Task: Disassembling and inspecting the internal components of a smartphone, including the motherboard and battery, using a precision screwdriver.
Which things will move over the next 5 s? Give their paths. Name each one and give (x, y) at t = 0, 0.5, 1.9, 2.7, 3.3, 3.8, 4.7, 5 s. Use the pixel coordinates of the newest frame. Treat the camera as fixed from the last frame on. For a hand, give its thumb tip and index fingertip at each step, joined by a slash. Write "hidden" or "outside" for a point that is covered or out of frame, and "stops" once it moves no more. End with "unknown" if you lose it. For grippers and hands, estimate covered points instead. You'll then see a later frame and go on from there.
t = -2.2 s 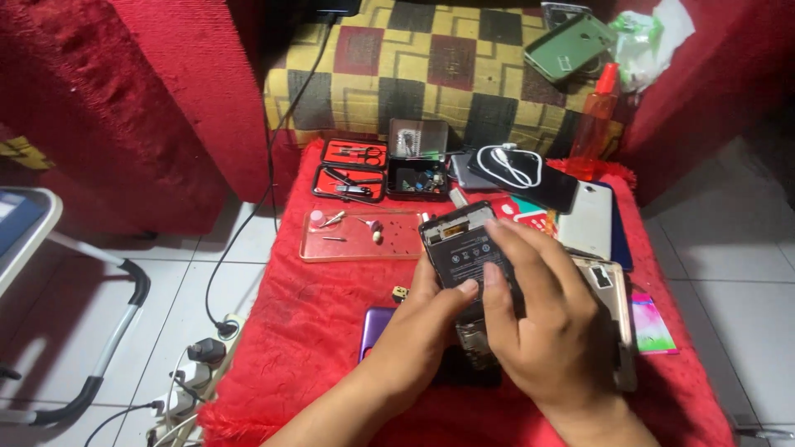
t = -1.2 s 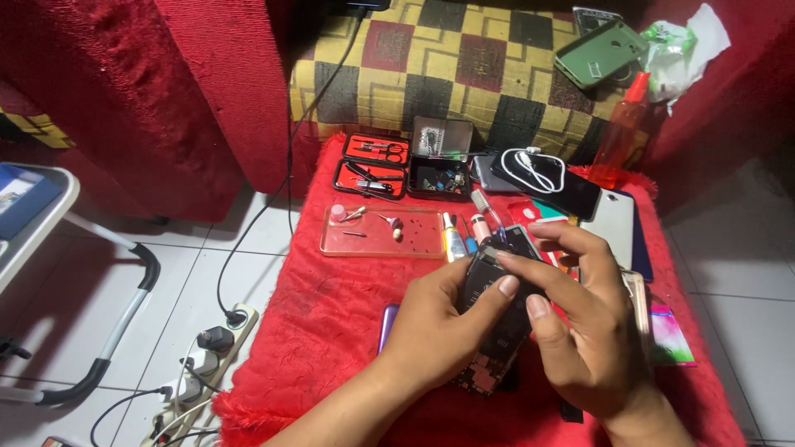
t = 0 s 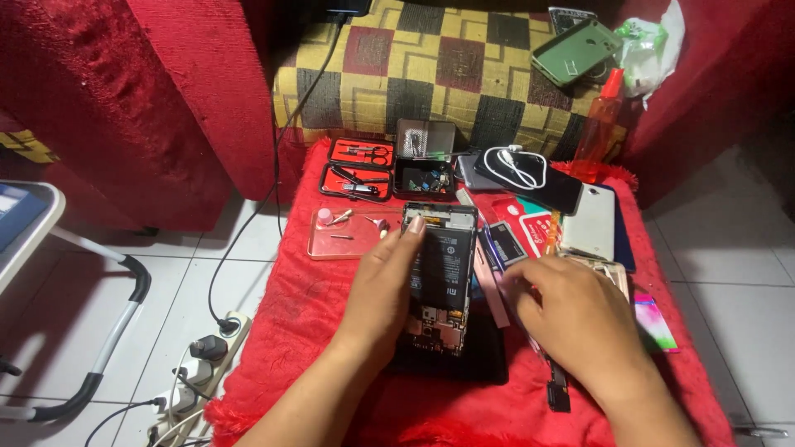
opened smartphone with exposed battery: (439, 278) (466, 301) (462, 300) (471, 308) (469, 302) (473, 304) (478, 306) (489, 309)
blue-handled toothbrush: (488, 238) (538, 215) (547, 268) (525, 289) (533, 279) (563, 292) (554, 275) (576, 280)
left hand: (415, 231)/(441, 235) (452, 251)/(473, 268) (475, 275)/(476, 269) (483, 284)/(480, 275) (482, 280)/(479, 272) (486, 282)/(481, 270) (454, 263)/(471, 279) (469, 267)/(490, 261)
right hand: (521, 290)/(512, 286) (568, 247)/(566, 227) (587, 296)/(579, 276) (570, 306)/(566, 287) (585, 305)/(583, 288) (592, 309)/(594, 291) (585, 299)/(588, 282) (599, 304)/(601, 286)

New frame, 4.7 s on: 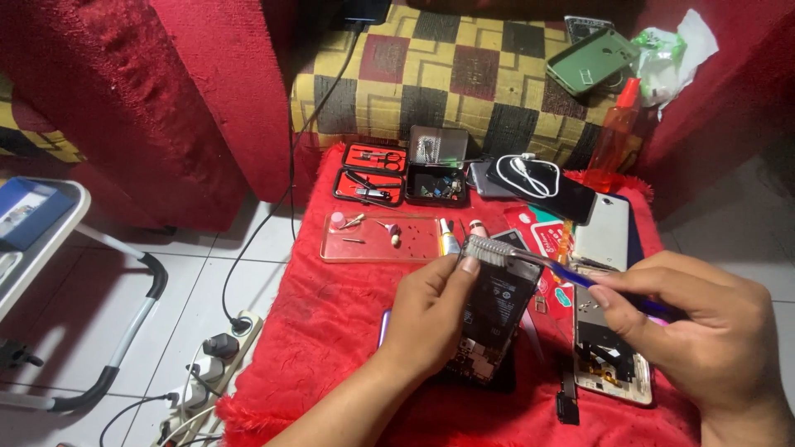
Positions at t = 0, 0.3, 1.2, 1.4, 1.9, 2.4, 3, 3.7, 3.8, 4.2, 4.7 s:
opened smartphone with exposed battery: (492, 312) (503, 314) (493, 306) (475, 291) (459, 281) (380, 220) (454, 291) (506, 336) (503, 337) (511, 345) (519, 358)
blue-handled toothbrush: (574, 278) (587, 284) (629, 255) (608, 241) (526, 252) stops
small charging circuit board: hidden hidden hidden hidden hidden (437, 301) (564, 247) (535, 259) (530, 263) (573, 265) (531, 281)
left hand: (469, 268)/(485, 285) (485, 273)/(505, 268) (479, 265)/(498, 260) (455, 247)/(478, 246) (455, 247)/(465, 238) (333, 199)/(362, 190) (407, 232)/(463, 242) (505, 318)/(517, 270) (506, 318)/(515, 272) (513, 325)/(518, 284) (527, 338)/(533, 297)
right hand: (601, 309)/(604, 292) (615, 314)/(617, 296) (663, 291)/(658, 279) (622, 268)/(614, 256) (600, 321)/(595, 317) (481, 303)/(478, 296) (557, 266)/(567, 260) (557, 288)/(554, 268) (551, 290)/(555, 264) (579, 282)/(587, 230) (547, 291)/(538, 268)

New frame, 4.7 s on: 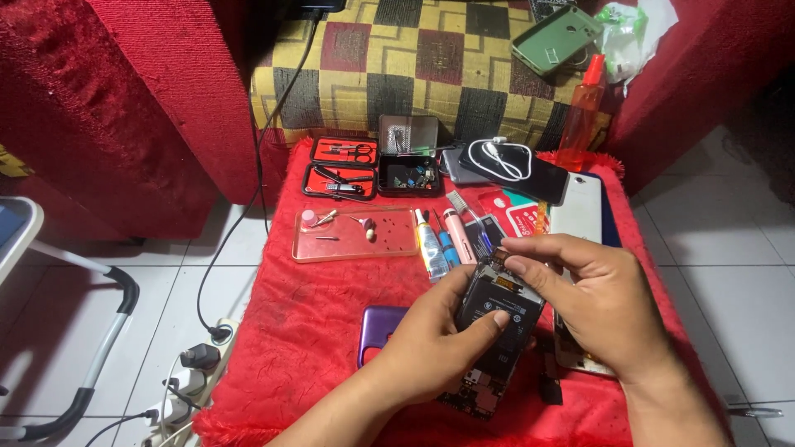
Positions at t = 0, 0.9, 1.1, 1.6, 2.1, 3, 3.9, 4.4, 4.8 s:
opened smartphone with exposed battery: (492, 340) (489, 337) (486, 338) (487, 338) (484, 337) (477, 342) (450, 282) (442, 227) (425, 231)
small charging circuit board: (498, 263) (498, 267) (491, 266) (492, 270) (487, 273) (492, 276) (519, 268) (497, 270) (466, 265)
left hand: (497, 320)/(503, 278) (496, 318)/(494, 276) (495, 319)/(496, 277) (493, 317)/(491, 273) (493, 317)/(491, 275) (492, 326)/(479, 277) (360, 215)/(397, 205) (470, 299)/(423, 218) (442, 286)/(414, 210)
right hand: (515, 272)/(506, 249) (520, 276)/(523, 267) (513, 276)/(519, 270) (520, 271)/(511, 274) (511, 280)/(506, 278) (513, 291)/(496, 278) (520, 265)/(512, 251) (502, 279)/(490, 253) (495, 282)/(484, 274)

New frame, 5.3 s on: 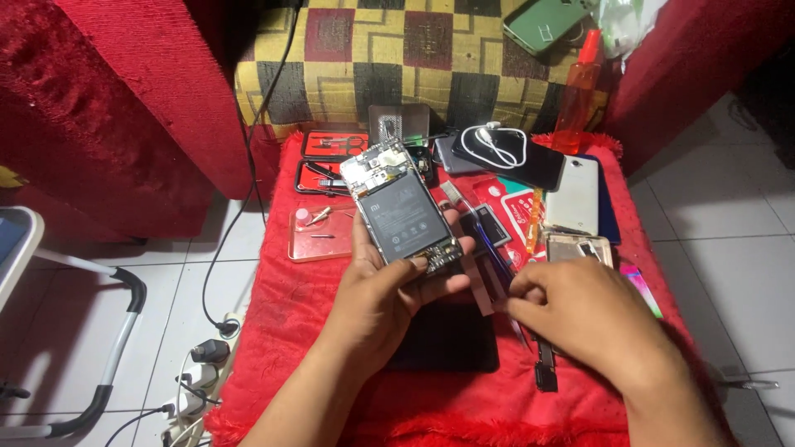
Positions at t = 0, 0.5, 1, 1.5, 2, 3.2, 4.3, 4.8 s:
opened smartphone with exposed battery: (400, 209) (399, 211) (404, 211) (396, 210) (398, 209) (431, 239) (439, 240) (453, 252)
small charging circuit board: (442, 255) (444, 251) (460, 253) (451, 251) (454, 250) (454, 289) (458, 296) (458, 312)
pink tweezers: (504, 302) (492, 294) (546, 260) (521, 276) (531, 270) (515, 306) (514, 319) (522, 346)
left hand: (419, 271)/(388, 188) (424, 268)/(395, 192) (440, 272)/(400, 196) (432, 269)/(392, 198) (431, 268)/(393, 200) (423, 283)/(433, 214) (426, 291)/(441, 218) (420, 299)/(444, 225)
right hand: (523, 308)/(526, 315) (519, 320)/(503, 289) (506, 270)/(521, 250) (480, 272)/(500, 263) (488, 268)/(506, 261) (484, 303)/(478, 286) (479, 310)/(467, 286) (483, 302)/(480, 298)

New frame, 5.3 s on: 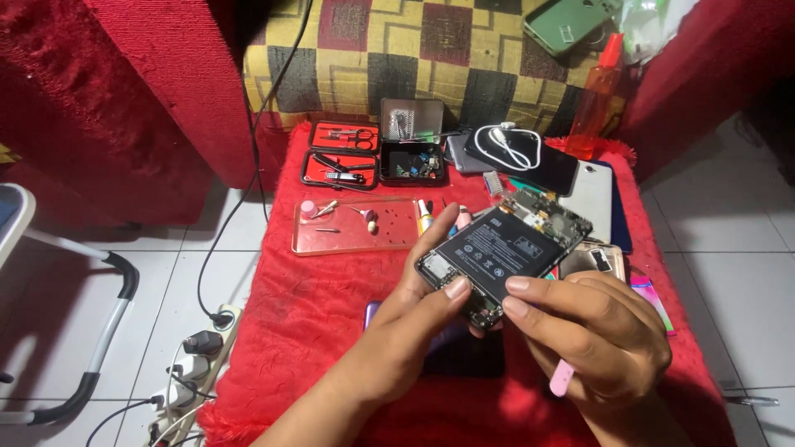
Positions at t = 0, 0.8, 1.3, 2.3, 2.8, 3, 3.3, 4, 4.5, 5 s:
opened smartphone with exposed battery: (504, 251) (482, 269) (482, 268) (482, 277) (477, 271) (473, 263) (479, 266) (468, 261) (484, 322) (493, 331)
small charging circuit board: (481, 309) (451, 312) (455, 312) (465, 316) (463, 318) (440, 317) (431, 320) (413, 218) (463, 255) (473, 263)
pink tweezers: (563, 375) (536, 375) (533, 373) (533, 360) (537, 358) (555, 332) (563, 339) (561, 257) (559, 279) (556, 275)
left hand: (458, 293)/(458, 213) (420, 272)/(455, 211) (426, 273)/(464, 216) (433, 275)/(468, 238) (433, 279)/(462, 237) (421, 290)/(452, 224) (413, 288)/(457, 220) (415, 249)/(436, 218) (466, 288)/(479, 232) (476, 295)/(490, 242)
right hand: (506, 305)/(510, 308) (476, 331)/(478, 325) (475, 330)/(480, 325) (483, 338)/(486, 326) (485, 332)/(490, 326) (499, 319)/(518, 290) (498, 324)/(517, 293) (526, 255)/(518, 251) (499, 279)/(506, 268) (503, 276)/(506, 259)

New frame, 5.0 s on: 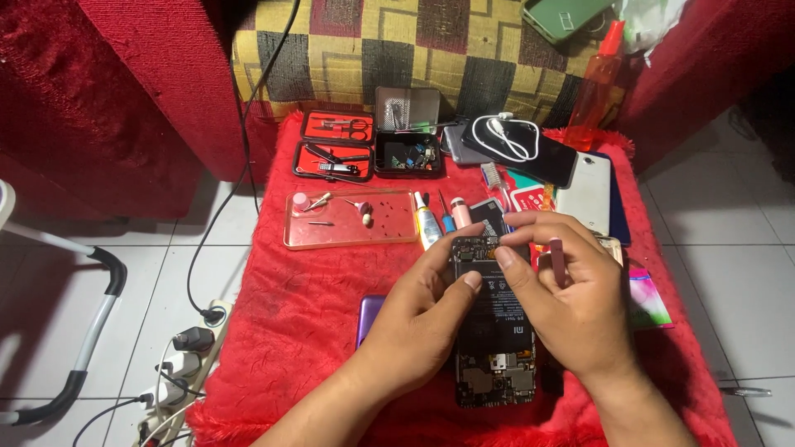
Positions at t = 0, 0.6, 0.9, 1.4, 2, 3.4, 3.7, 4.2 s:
opened smartphone with exposed battery: (493, 320) (494, 331) (490, 330) (480, 328) (466, 328) stops
pink tweezers: (558, 263) (525, 272) (532, 278) (555, 255) (546, 268) (544, 254) stops
left hand: (477, 284)/(491, 230) (480, 287)/(495, 235) (479, 284)/(492, 232) (467, 274)/(488, 235) (453, 260)/(484, 251) (461, 261)/(490, 247) (461, 262)/(488, 246) (469, 274)/(489, 254)
right hand: (504, 265)/(507, 247) (517, 279)/(505, 260) (517, 285)/(500, 261) (521, 268)/(499, 241) (504, 279)/(491, 256) (498, 277)/(494, 251) (496, 277)/(494, 252) (495, 285)/(494, 255)

